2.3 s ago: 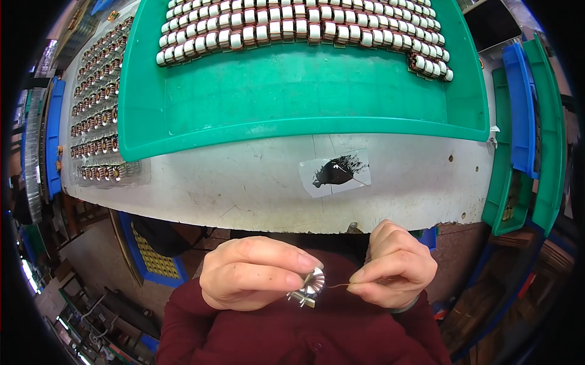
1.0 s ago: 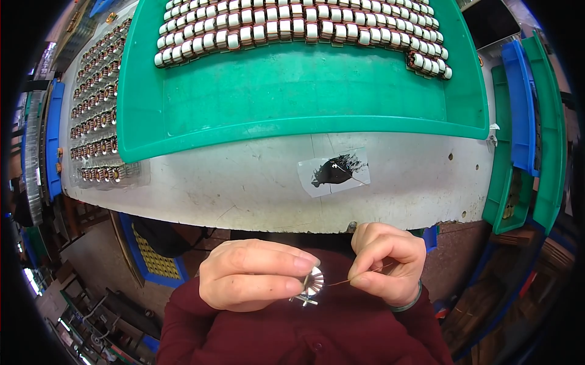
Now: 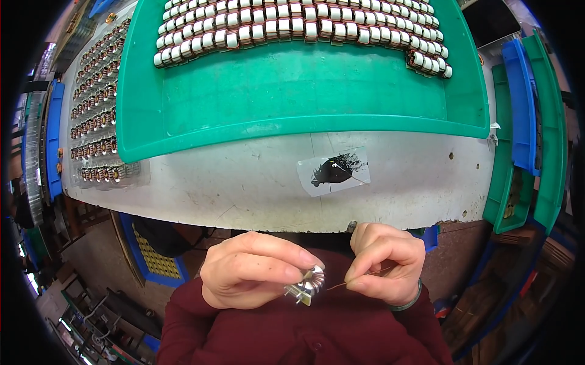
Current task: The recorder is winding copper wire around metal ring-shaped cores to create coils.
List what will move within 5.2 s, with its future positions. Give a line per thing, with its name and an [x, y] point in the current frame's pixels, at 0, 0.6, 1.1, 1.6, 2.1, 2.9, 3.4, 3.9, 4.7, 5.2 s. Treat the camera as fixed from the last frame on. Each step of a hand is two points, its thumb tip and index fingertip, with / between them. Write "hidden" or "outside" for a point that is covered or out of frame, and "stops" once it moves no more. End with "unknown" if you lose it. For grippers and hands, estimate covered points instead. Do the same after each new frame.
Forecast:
white ring coil with copper winding and base: [308, 284] [304, 279] [308, 281] [312, 279] [324, 276] [334, 275] [332, 275] [322, 275] [215, 246] [66, 185]
thin copper wire piece: [340, 285] [372, 280] [373, 270] [379, 255] [369, 284] [372, 277] [374, 273] hidden hidden [405, 188]
left hand: [302, 283]/[293, 279] [300, 283]/[291, 264] [304, 288]/[295, 268] [312, 279]/[304, 269] [315, 285]/[323, 259] [322, 289]/[332, 255] [317, 296]/[329, 265] [305, 283]/[309, 279] [193, 251]/[187, 254] [63, 180]/[61, 181]
right hand: [341, 284]/[349, 279] [367, 273]/[368, 262] [373, 261]/[373, 249] [351, 273]/[360, 244] [324, 280]/[334, 271] [337, 281]/[337, 254] [337, 277]/[336, 257] [326, 259]/[305, 254] [244, 247]/[228, 254] [386, 188]/[378, 179]

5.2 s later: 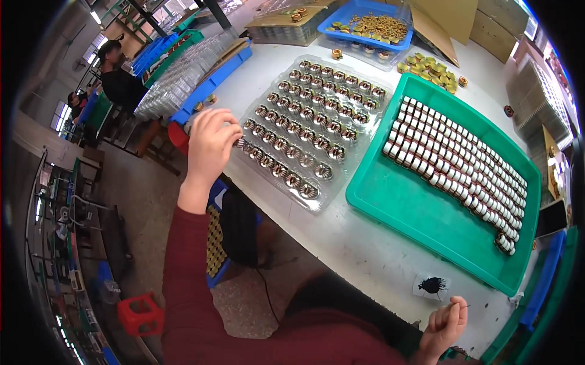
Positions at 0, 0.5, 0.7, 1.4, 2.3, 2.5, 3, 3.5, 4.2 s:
white ring coil with copper winding and base: [238, 140] [248, 134] [248, 135] [249, 137] hidden hidden hidden hidden hidden
thin copper wire piece: [463, 307] [443, 300] [442, 299] [440, 299] [449, 306] [449, 302] hidden hidden hidden
left hand: [238, 133]/[237, 132] [250, 135]/[247, 137] [251, 137]/[248, 139] [249, 140]/[249, 136] [245, 136]/[244, 137] [248, 139]/[247, 140] [252, 137]/[252, 137] [246, 130]/[248, 131] [254, 137]/[253, 136]
right hand: [453, 303]/[452, 297] [450, 303]/[448, 298] [450, 303]/[448, 298] [448, 303]/[446, 300] [462, 310]/[460, 305] [458, 307]/[456, 300] [454, 295]/[451, 290] [458, 275]/[456, 270] [456, 280]/[455, 276]

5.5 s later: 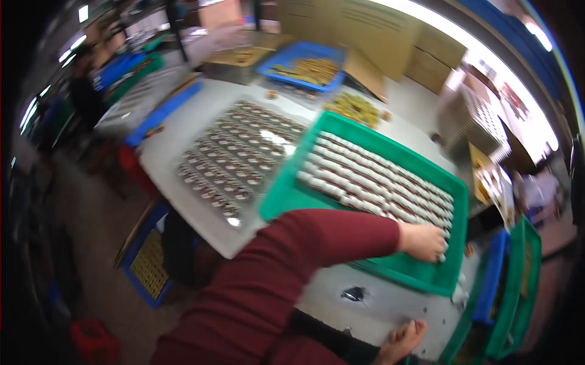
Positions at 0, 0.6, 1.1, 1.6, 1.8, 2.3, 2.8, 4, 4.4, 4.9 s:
white ring coil with copper winding and base: hidden [426, 259] [333, 319] [342, 328] [336, 331] [336, 328] [338, 329] [306, 287] [324, 294] [327, 289]
left hand: [427, 253]/[426, 252] [423, 268]/[429, 262] [333, 323]/[335, 303] [335, 329]/[338, 319] [332, 325]/[332, 326] [329, 330]/[334, 329] [335, 330]/[345, 318] [303, 292]/[308, 279] [319, 298]/[326, 288] [326, 293]/[329, 284]
right hand: [411, 322]/[416, 319] [414, 319]/[418, 317] [331, 333]/[347, 320] [338, 336]/[346, 323] [339, 330]/[337, 321] [337, 332]/[335, 320] [331, 332]/[337, 317] [332, 334]/[331, 303] [369, 315]/[375, 309] [366, 307]/[371, 303]

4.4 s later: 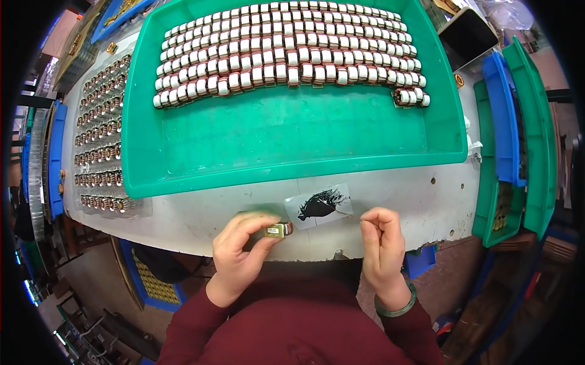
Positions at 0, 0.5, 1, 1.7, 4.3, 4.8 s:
thin copper wire piece: [355, 216] [344, 204] [342, 205] [345, 262] hidden [324, 307]
white ring coil with copper winding and base: [278, 230] [278, 221] [277, 221] [286, 270] [295, 302] [292, 301]
left hand: [276, 238]/[273, 223] [281, 226]/[275, 215] [282, 226]/[274, 214] [286, 272]/[277, 259] [290, 301]/[284, 298] [287, 301]/[281, 294]
right hand: [358, 225]/[361, 215] [349, 212]/[352, 206] [351, 213]/[352, 207] [345, 263]/[354, 258] unknown

